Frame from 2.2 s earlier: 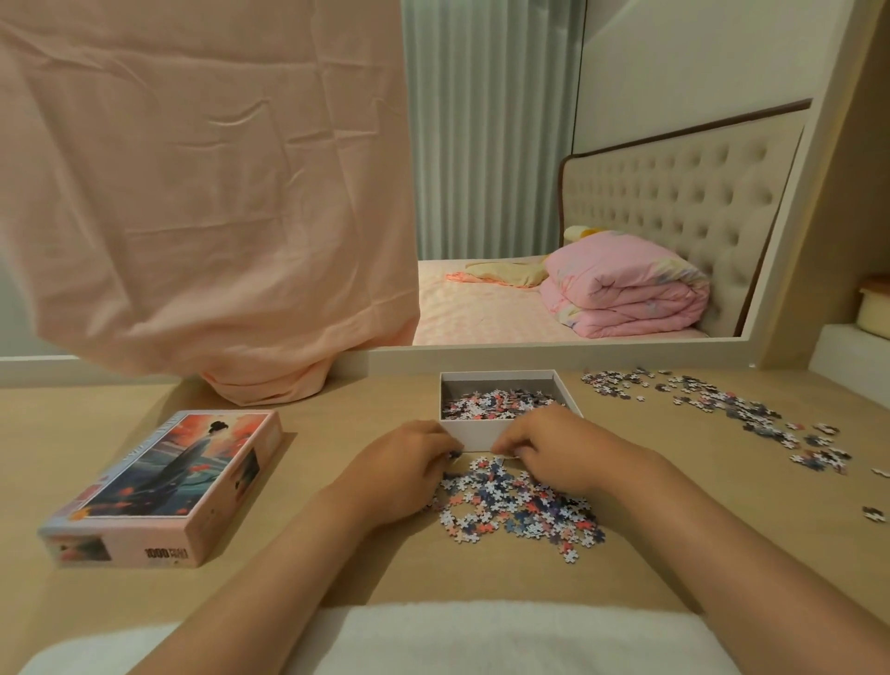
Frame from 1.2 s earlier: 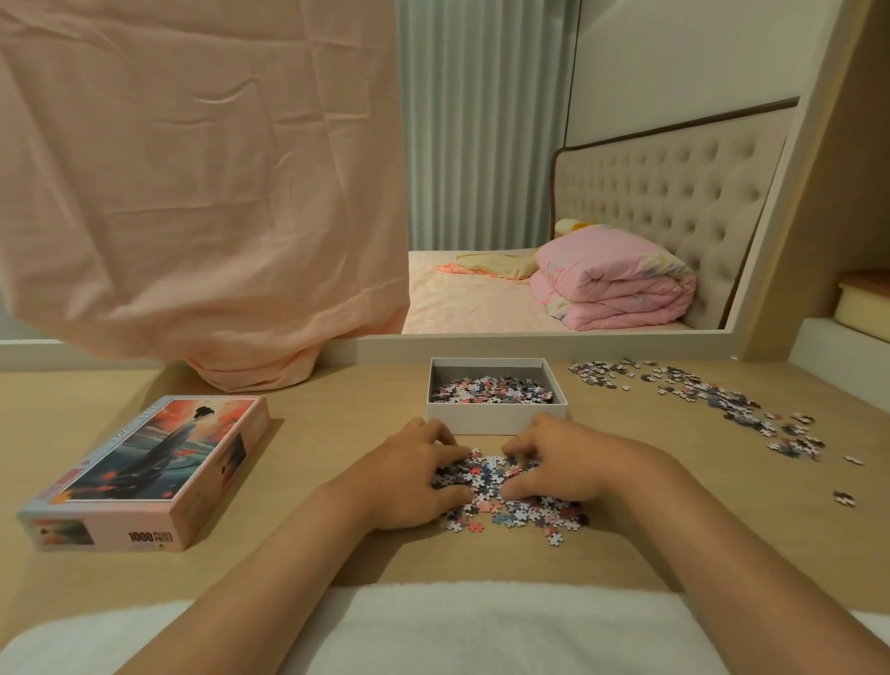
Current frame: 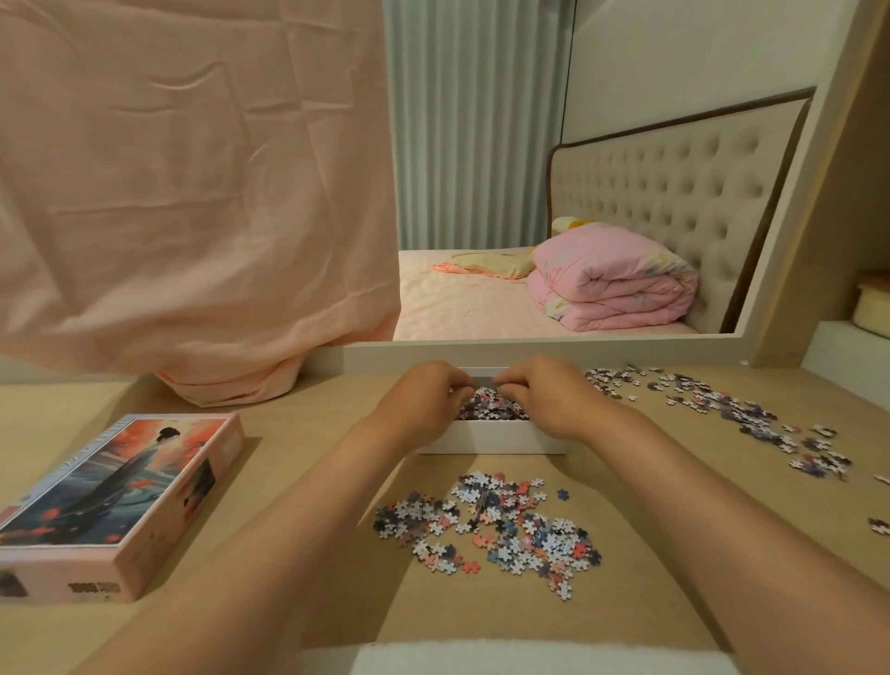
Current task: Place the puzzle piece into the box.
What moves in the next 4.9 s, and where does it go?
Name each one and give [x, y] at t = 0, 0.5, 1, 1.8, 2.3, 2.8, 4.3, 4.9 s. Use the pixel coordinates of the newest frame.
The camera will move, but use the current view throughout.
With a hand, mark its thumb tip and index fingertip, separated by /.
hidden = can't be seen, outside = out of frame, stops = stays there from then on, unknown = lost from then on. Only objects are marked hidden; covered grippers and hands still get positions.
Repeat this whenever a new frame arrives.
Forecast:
pile of jigsaw puzzle pieces: [489, 526] [489, 526] [511, 519] [485, 522] [479, 520] [467, 525] [453, 522] [468, 521]
left hand: [470, 385]/[475, 393] [459, 432]/[461, 399] [502, 521]/[502, 462] [469, 505]/[478, 476] [464, 478]/[465, 468] [458, 388]/[462, 399] [438, 500]/[431, 473] [447, 525]/[439, 470]
right hand: [501, 384]/[492, 381] [492, 420]/[476, 414] [540, 568]/[510, 468] [478, 507]/[469, 480] [497, 483]/[473, 467] [487, 382]/[476, 363] [453, 486]/[426, 476] [455, 572]/[468, 466]

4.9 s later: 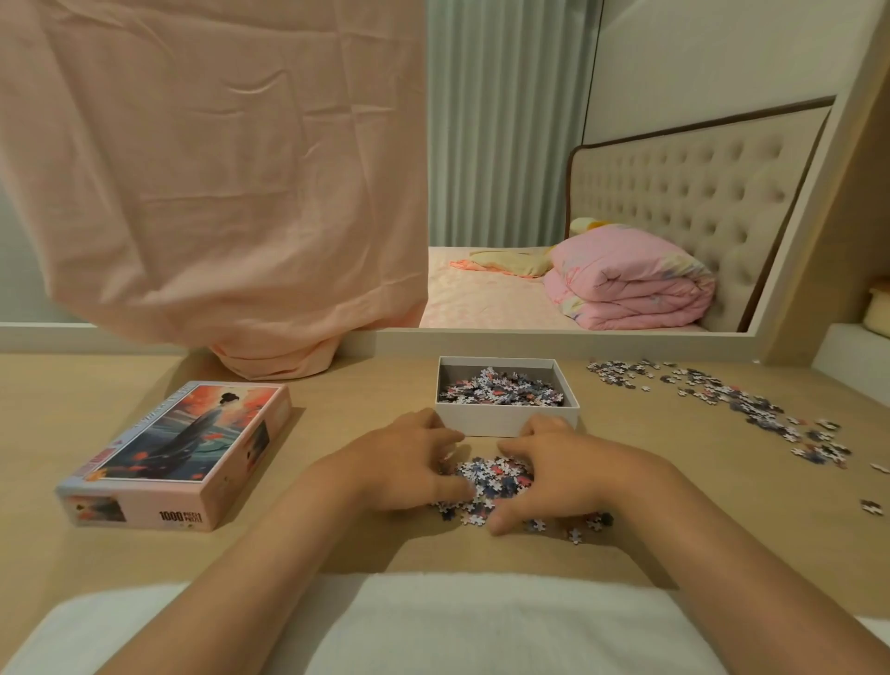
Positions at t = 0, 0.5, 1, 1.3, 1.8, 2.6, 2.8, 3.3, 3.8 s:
pile of jigsaw puzzle pieces: [492, 484] [488, 481] [515, 495] [515, 495] [515, 495] [558, 497] [540, 484] [510, 484] [502, 480]
left hand: [476, 483]/[467, 440] [478, 474]/[484, 455] [482, 401]/[485, 383] [491, 378]/[491, 365] [497, 386]/[512, 386] [582, 533]/[561, 457] [554, 497]/[551, 461] [494, 501]/[490, 455] [456, 516]/[459, 469]
right hand: [484, 522]/[493, 438] [482, 485]/[476, 455] [516, 402]/[510, 398] [512, 366]/[502, 366] [529, 385]/[509, 386] [589, 530]/[565, 464] [555, 500]/[543, 471] [593, 516]/[586, 501] [560, 462]/[546, 454]

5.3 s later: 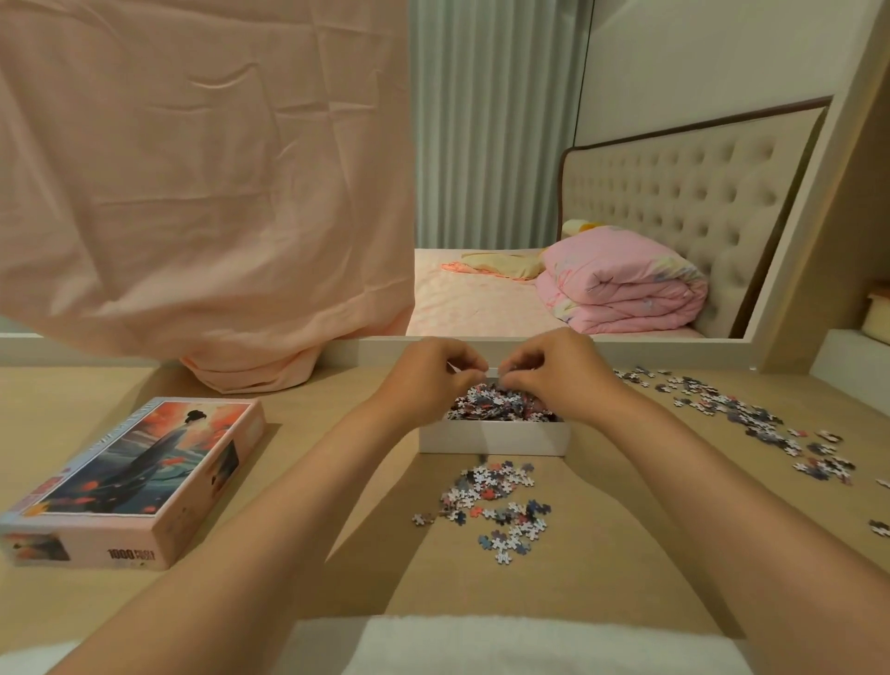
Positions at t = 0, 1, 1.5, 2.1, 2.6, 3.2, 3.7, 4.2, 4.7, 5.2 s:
left hand: [484, 372]/[485, 373] [436, 503]/[444, 483] [490, 504]/[490, 460] [482, 499]/[490, 473] [479, 472]/[483, 463] [469, 376]/[480, 376] [490, 423]/[497, 396] [478, 442]/[490, 440] [474, 491]/[487, 457] [473, 499]/[478, 479]
right hand: [499, 378]/[500, 377] [503, 474]/[464, 467] [523, 491]/[515, 494] [476, 506]/[475, 483] [489, 480]/[485, 472] [501, 371]/[491, 370] [496, 403]/[485, 411] [528, 412]/[497, 411] [524, 470]/[496, 457] [501, 518]/[505, 478]

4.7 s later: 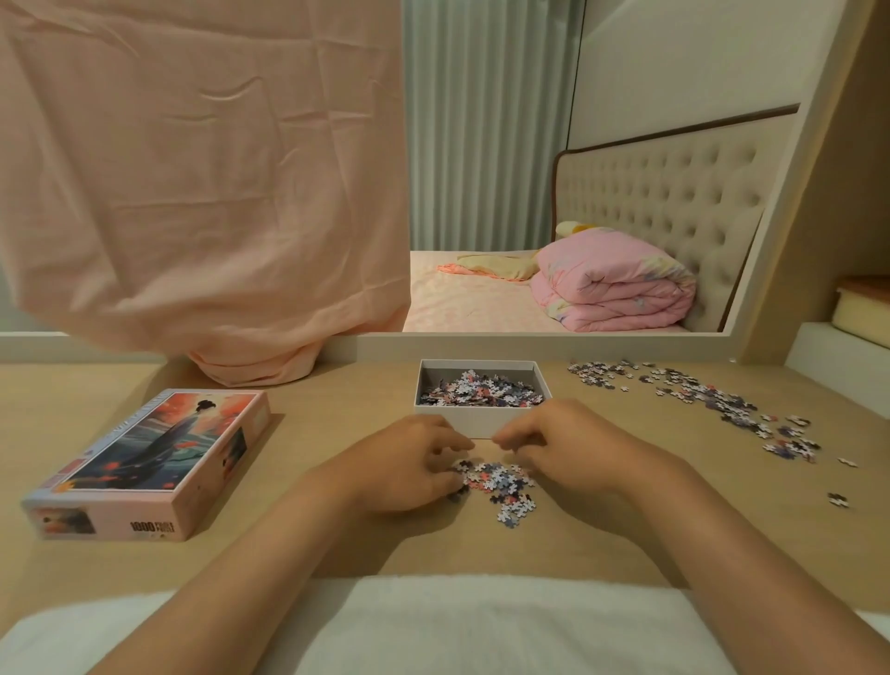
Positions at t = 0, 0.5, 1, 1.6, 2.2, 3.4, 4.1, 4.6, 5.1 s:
pile of jigsaw puzzle pieces: [496, 484] [484, 476] [479, 468] [478, 456] [481, 481] [481, 481] [481, 479] [492, 484] [491, 485]
left hand: [465, 470]/[477, 439] [464, 478]/[470, 460] [479, 476]/[485, 457] [473, 461]/[468, 452] [463, 360]/[461, 376] [466, 390]/[473, 376] [460, 434]/[465, 433] [462, 467]/[478, 444] [467, 473]/[482, 460]
right hand: [512, 450]/[486, 439] [491, 494]/[495, 460] [472, 481]/[471, 461] [483, 452]/[473, 452] [486, 359]/[477, 362] [466, 395]/[460, 380] [492, 447]/[473, 436] [506, 469]/[487, 461] [500, 475]/[483, 465]

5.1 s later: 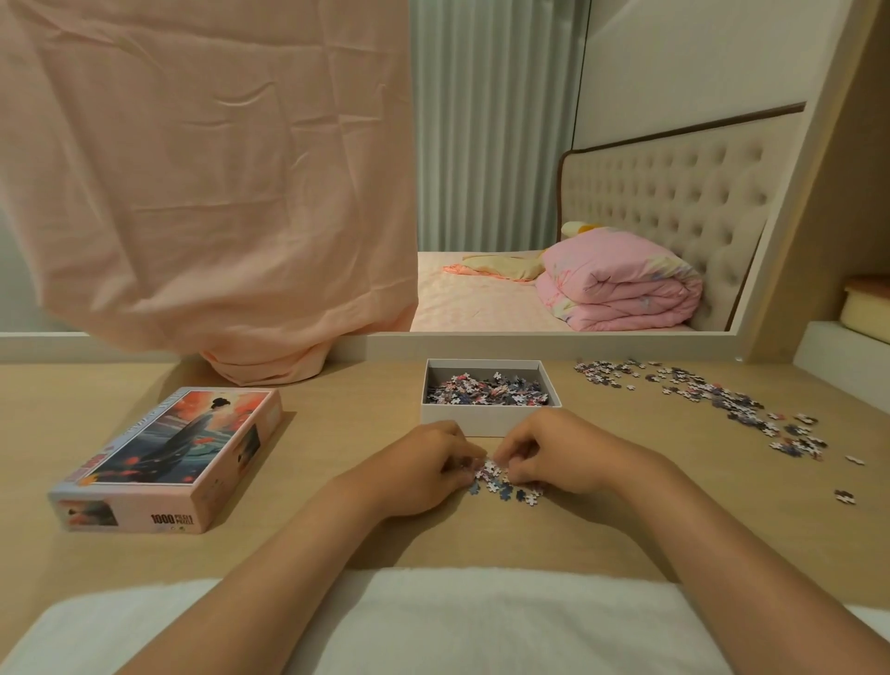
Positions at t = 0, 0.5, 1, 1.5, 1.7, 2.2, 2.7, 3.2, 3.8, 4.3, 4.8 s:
pile of jigsaw puzzle pieces: [499, 482] [498, 481] [493, 473] [477, 469] [481, 470] [475, 465] [480, 381] [483, 475] stops
left hand: [476, 470]/[491, 457] [470, 465]/[483, 439] [488, 473]/[501, 449] [466, 468]/[479, 437] [469, 466]/[470, 430] [477, 470]/[477, 452] [480, 386]/[476, 373] [470, 377]/[480, 369] [463, 472]/[469, 463] [475, 469]/[491, 450] [477, 470]/[479, 467]
right hand: [509, 472]/[492, 461] [509, 479]/[506, 470] [497, 493]/[486, 456] [475, 481]/[474, 462] [490, 484]/[519, 468] [477, 472]/[474, 465] [482, 390]/[488, 383] [493, 370]/[481, 373] [485, 472]/[485, 466] [505, 379]/[507, 378] [488, 474]/[482, 466]

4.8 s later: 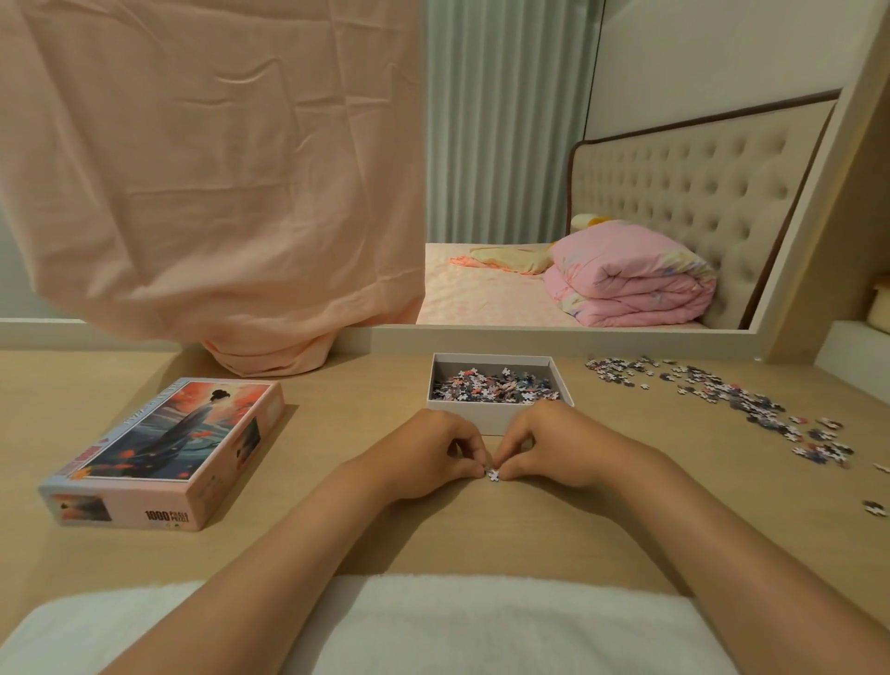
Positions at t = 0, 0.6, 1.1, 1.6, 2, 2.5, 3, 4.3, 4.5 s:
scattered jigsaw puzzle pieces: [726, 394] [726, 394] [726, 394] [726, 394] [726, 394] [726, 394] [731, 394] [666, 401] [660, 404]
single blue puzzle piece: hidden [474, 466] [474, 466] [485, 428] hidden hidden hidden hidden hidden
left hand: [484, 470]/[487, 467] [471, 404]/[469, 403] [469, 379]/[475, 379] [475, 395]/[481, 381] [486, 409]/[499, 383] [546, 400]/[549, 361] [742, 463]/[706, 411] [649, 373]/[631, 363] [642, 364]/[643, 358]
right hand: [496, 475]/[490, 466] [492, 461]/[494, 459] [481, 431]/[471, 427] [482, 428]/[486, 430] [498, 401]/[489, 386] [568, 381]/[560, 358] [761, 456]/[791, 431] [678, 366]/[668, 351] [663, 368]/[645, 359]

